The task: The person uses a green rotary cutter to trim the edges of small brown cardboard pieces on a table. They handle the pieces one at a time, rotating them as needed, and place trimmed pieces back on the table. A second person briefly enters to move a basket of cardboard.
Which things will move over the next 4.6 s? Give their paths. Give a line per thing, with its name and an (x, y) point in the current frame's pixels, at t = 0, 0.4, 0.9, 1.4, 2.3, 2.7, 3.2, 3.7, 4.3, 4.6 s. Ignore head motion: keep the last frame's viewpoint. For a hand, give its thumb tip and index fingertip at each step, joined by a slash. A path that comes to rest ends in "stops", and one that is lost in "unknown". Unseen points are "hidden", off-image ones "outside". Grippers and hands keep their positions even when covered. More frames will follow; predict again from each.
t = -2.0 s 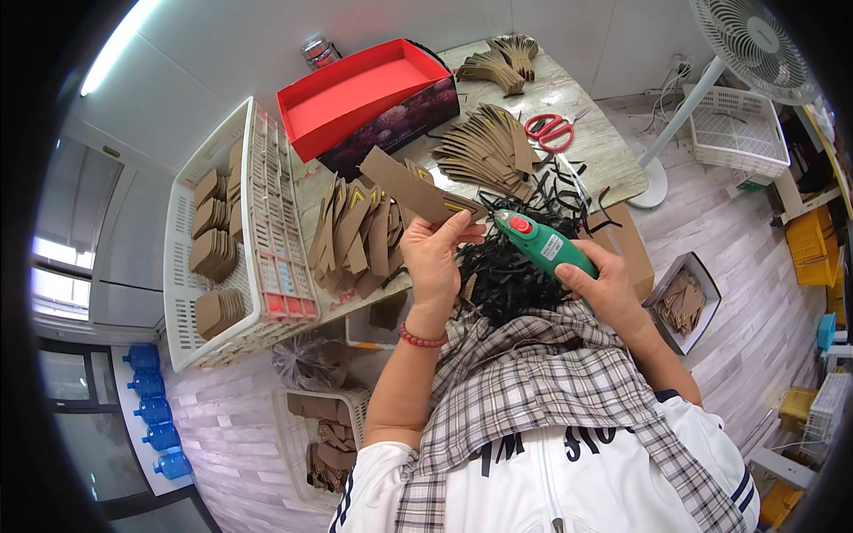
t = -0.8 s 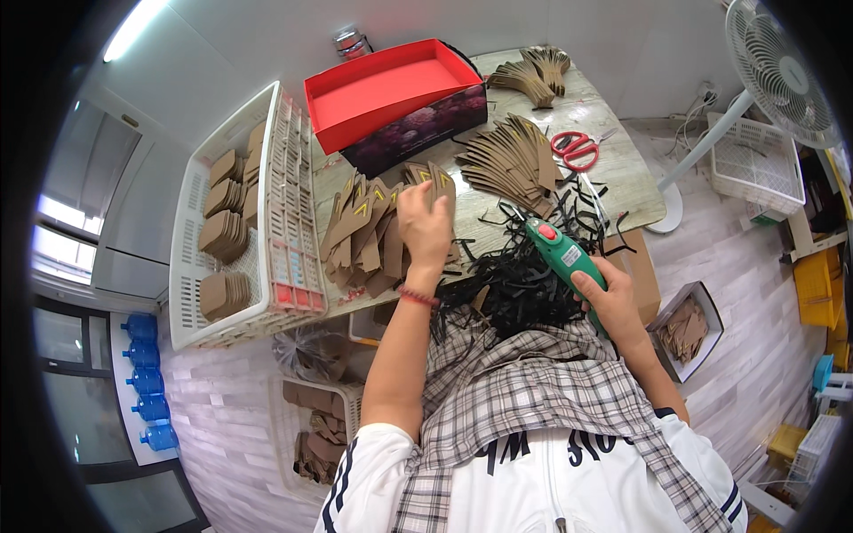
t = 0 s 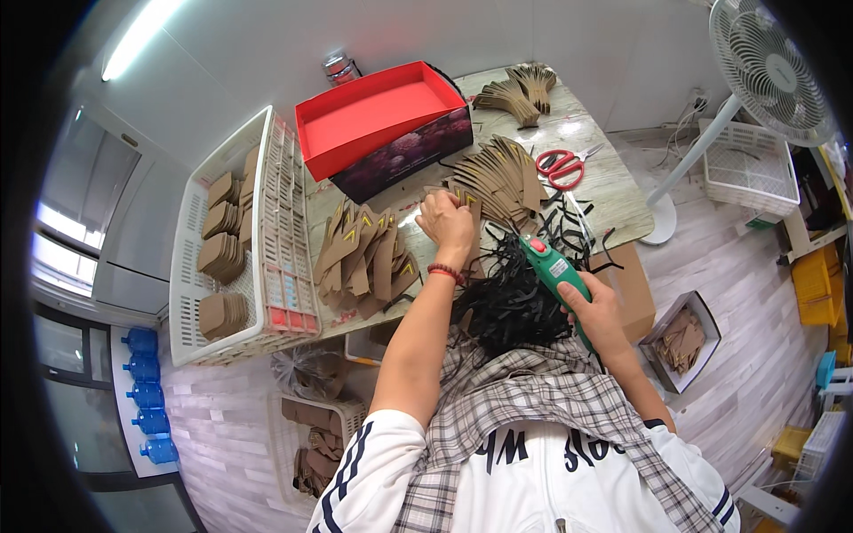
green electric cutter: (556, 272) (535, 252) (538, 254) (543, 252) (540, 258) (541, 259) (541, 256) (544, 258) (551, 259) (534, 255)
brown cardboard strip with yellow chevron: (468, 224) (473, 223) (488, 227) (499, 240) (473, 234) (473, 235) (480, 248) (368, 228) hidden hidden
left hand: (465, 205)/(453, 202) (448, 200)/(447, 196) (458, 203)/(455, 202) (478, 214)/(476, 212) (464, 209)/(465, 203) (468, 210)/(469, 204) (479, 220)/(485, 216) (361, 205)/(367, 201) (458, 202)/(445, 200) (440, 197)/(440, 198)
right hand: (561, 286)/(561, 283) (541, 270)/(543, 266) (544, 273)/(545, 268) (549, 269)/(548, 265) (547, 278)/(548, 270) (548, 279)/(548, 271) (549, 277)/(548, 270) (549, 275)/(548, 271) (556, 276)/(557, 275) (542, 274)/(544, 268)

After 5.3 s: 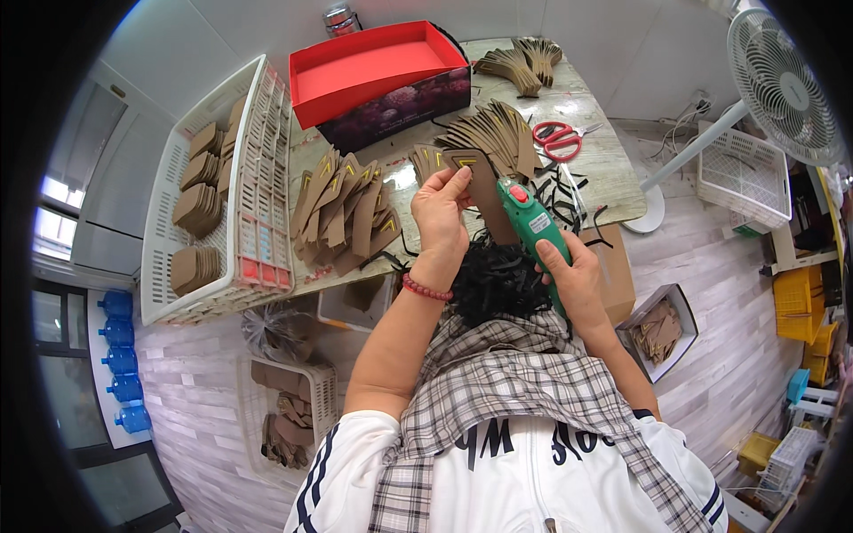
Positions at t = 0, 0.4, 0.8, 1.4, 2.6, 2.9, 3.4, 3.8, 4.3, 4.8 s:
brown cardboard strip with yellow chevron: (485, 195) (486, 210) (461, 193) (469, 203) hidden hidden hidden hidden hidden hidden
brown cardboard strip with yellow chevron: hidden hidden hidden hidden (443, 190) (440, 177) (479, 190) (492, 202) (472, 202) (469, 202)
left hand: (462, 169)/(461, 168) (471, 179)/(472, 177) (456, 168)/(459, 160) (469, 180)/(474, 175) (444, 164)/(425, 163) (432, 154)/(428, 151) (456, 165)/(449, 164) (470, 176)/(468, 175) (464, 175)/(464, 168) (468, 176)/(471, 169)

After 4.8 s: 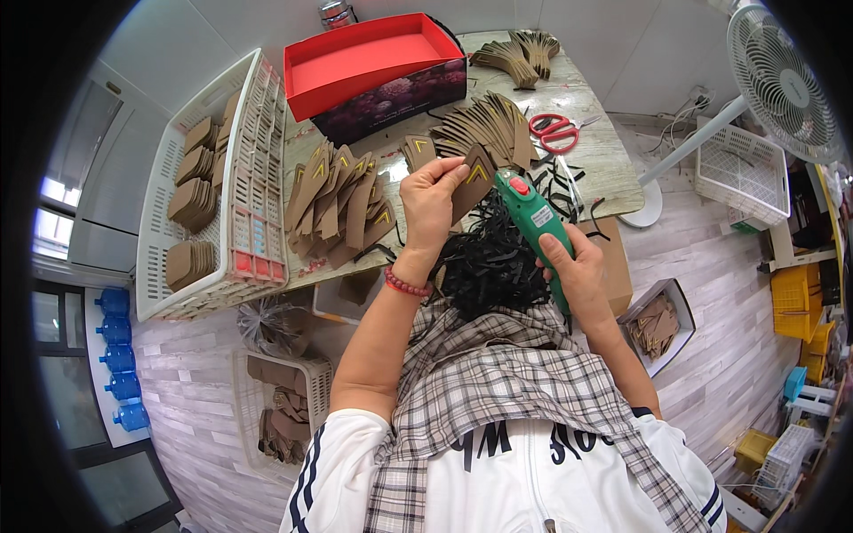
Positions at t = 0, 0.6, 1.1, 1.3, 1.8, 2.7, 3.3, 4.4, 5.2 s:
brown cardboard strip with yellow chevron: (464, 193) (454, 195) (445, 145) (441, 181) (417, 164) (423, 144) (447, 149) hidden hidden
brown cardboard strip with yellow chevron: hidden hidden hidden hidden (425, 169) (425, 169) (425, 169) (428, 169) (475, 184)
left hand: (463, 167)/(467, 160) (473, 176)/(470, 174) (409, 163)/(411, 157) (451, 194)/(454, 197) (452, 175)/(449, 170) (462, 178)/(461, 173) (479, 196)/(479, 191) (426, 153)/(416, 144) (452, 159)/(447, 157)

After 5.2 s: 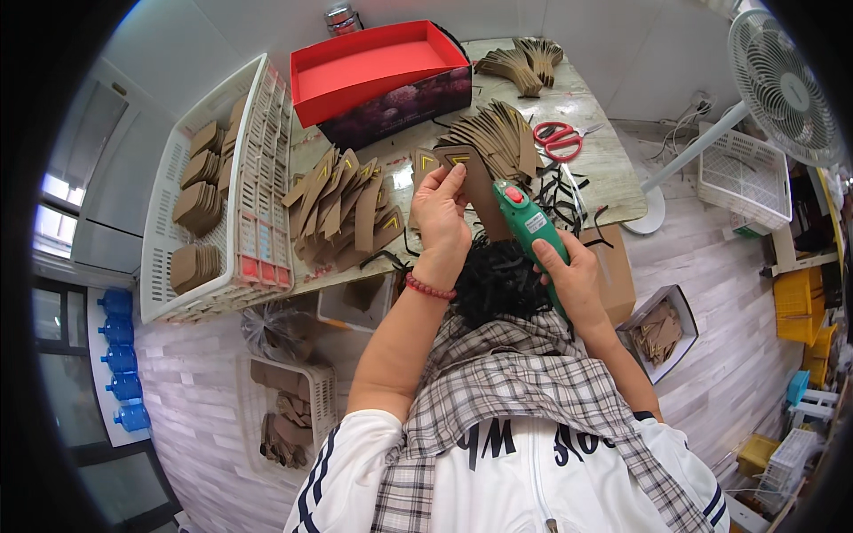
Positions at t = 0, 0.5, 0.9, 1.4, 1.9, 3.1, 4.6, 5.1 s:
brown cardboard strip with yellow chevron: (480, 192) (492, 208) (468, 196) (473, 206) (466, 204) (463, 214) (331, 197) (331, 197)
left hand: (458, 167)/(452, 165) (475, 180)/(474, 179) (464, 173)/(464, 165) (475, 185)/(479, 178) (475, 188)/(478, 184) (462, 183)/(464, 179) (431, 170)/(415, 162) (445, 176)/(425, 163)
right hand: (536, 242)/(537, 238) (543, 237)/(541, 236) (544, 244)/(543, 239) (547, 244)/(545, 240) (554, 245)/(551, 239) (541, 251)/(540, 247) stops

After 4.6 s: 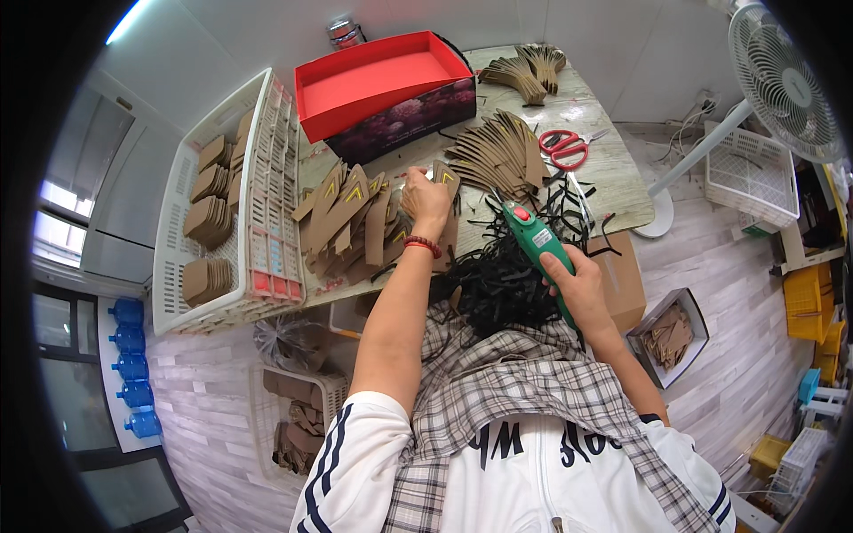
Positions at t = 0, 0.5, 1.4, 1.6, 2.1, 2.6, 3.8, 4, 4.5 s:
brown cardboard strip with yellow chevron: (441, 196) (450, 204) (488, 203) (495, 207) (499, 225) (479, 206) (341, 214) stops
brown cardboard strip with yellow chevron: hidden hidden hidden hidden (440, 204) (440, 204) (440, 204) (448, 199) (476, 202)
left hand: (441, 182)/(424, 174) (454, 188)/(434, 174) (469, 177)/(465, 178) (477, 182)/(475, 182) (487, 195)/(490, 194) (472, 182)/(477, 175) (450, 194)/(436, 185) (449, 194)/(443, 185) (452, 177)/(448, 174)

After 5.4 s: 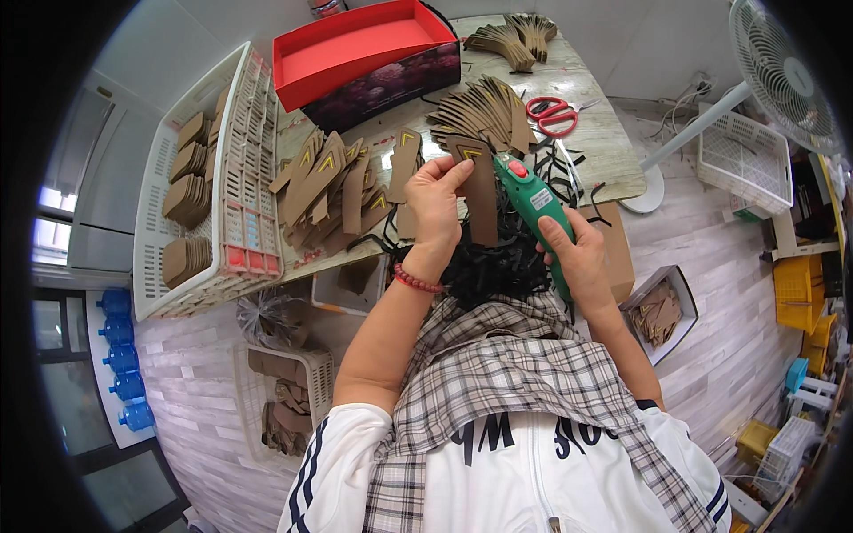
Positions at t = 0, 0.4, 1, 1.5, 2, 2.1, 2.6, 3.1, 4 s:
green electric cutter: (534, 199) (534, 205) (538, 200) (527, 207) (535, 196) (547, 197) (541, 204) (534, 201) (517, 197)
brown cardboard strip with yellow chevron: (480, 191) (456, 172) (462, 185) (471, 177) (441, 190) (361, 158) (312, 182) stops
brown cardboard strip with yellow chevron: (403, 165) (403, 165) (403, 165) (403, 165) (403, 165) (403, 165) (403, 165) (423, 154) (427, 148)
left hand: (466, 161)/(466, 158) (456, 148)/(455, 138) (469, 164)/(472, 158) (457, 152)/(450, 144) (435, 154)/(436, 145) (358, 130)/(364, 124) (416, 158)/(403, 138) (429, 141)/(421, 138) (412, 115)/(404, 117)

